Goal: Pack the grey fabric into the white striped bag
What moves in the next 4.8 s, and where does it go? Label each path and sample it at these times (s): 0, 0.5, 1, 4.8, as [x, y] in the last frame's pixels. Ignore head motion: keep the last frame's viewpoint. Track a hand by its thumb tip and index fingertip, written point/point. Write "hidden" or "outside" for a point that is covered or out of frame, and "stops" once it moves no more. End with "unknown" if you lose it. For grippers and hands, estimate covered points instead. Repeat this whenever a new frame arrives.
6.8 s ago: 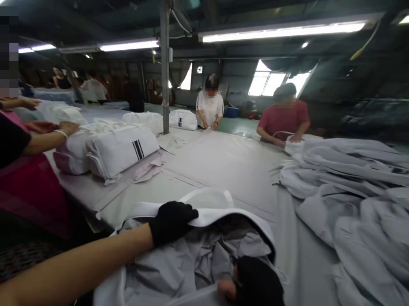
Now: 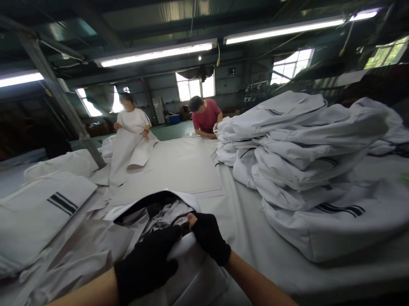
white striped duffel bag: [163, 259] [171, 247] [170, 255] [103, 250]
crumpled grey fabric: [128, 236] [128, 236] [128, 236] [106, 216]
left hand: [168, 263]/[179, 233] [183, 253]/[195, 216] [186, 243]/[201, 223] [91, 210]/[95, 227]
right hand: [190, 213]/[194, 230] [196, 203]/[196, 216] [190, 206]/[189, 217] [83, 265]/[90, 238]

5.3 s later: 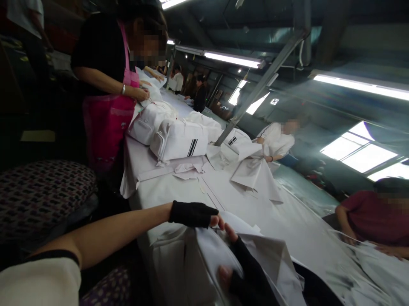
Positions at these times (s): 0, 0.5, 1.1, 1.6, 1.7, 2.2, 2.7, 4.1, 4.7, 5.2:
white striped duffel bag: [217, 268] [218, 257] [220, 260] [250, 298] outside outside outside outside [270, 279] outside
crumpled grey fabric: [268, 265] [269, 248] [271, 248] [291, 285] [291, 285] [254, 280] [242, 304] stops
left hand: [222, 220]/[227, 231] [221, 216]/[224, 217] [216, 208]/[225, 216] [221, 189]/[221, 191] [255, 197]/[257, 187] [256, 303]/[292, 301] [249, 262]/[261, 251] unknown
right hand: [223, 260]/[223, 232] [233, 248]/[237, 224] [226, 237]/[230, 219] outside outside outside outside outside outside outside

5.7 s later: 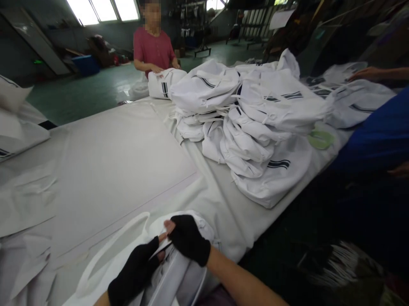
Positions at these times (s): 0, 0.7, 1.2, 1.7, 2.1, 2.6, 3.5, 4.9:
white striped duffel bag: [157, 268] [157, 260] [148, 266] [149, 265] [147, 267] [143, 274] [137, 261] [132, 260]
left hand: [159, 252]/[163, 236] [184, 263]/[176, 266] [183, 273]/[181, 233] [184, 273]/[182, 232] [192, 278]/[189, 234] [153, 240]/[151, 218] [139, 269]/[155, 248] [144, 243]/[142, 228]
right hand: [168, 222]/[173, 237] [188, 227]/[193, 236] [181, 219]/[189, 234] [180, 219]/[188, 232] [180, 216]/[189, 229] [181, 221]/[188, 236] [176, 226]/[178, 232] unknown

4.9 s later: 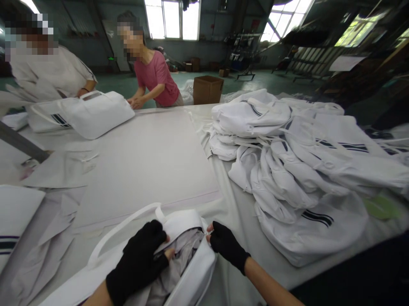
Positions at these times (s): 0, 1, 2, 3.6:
white striped duffel bag: [153, 263] [140, 265] [157, 261] [155, 273]
left hand: [167, 251]/[167, 234] [175, 246]/[183, 236] [215, 246]/[204, 252] [190, 252]/[180, 267]

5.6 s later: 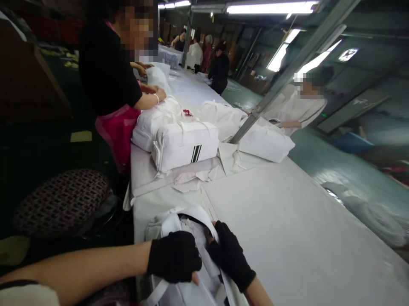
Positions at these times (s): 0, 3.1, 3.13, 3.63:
white striped duffel bag: [189, 263] [179, 248] [179, 248] [177, 246]
left hand: [198, 277]/[190, 269] [171, 210]/[161, 212] [170, 208]/[160, 211] [176, 221]/[164, 229]

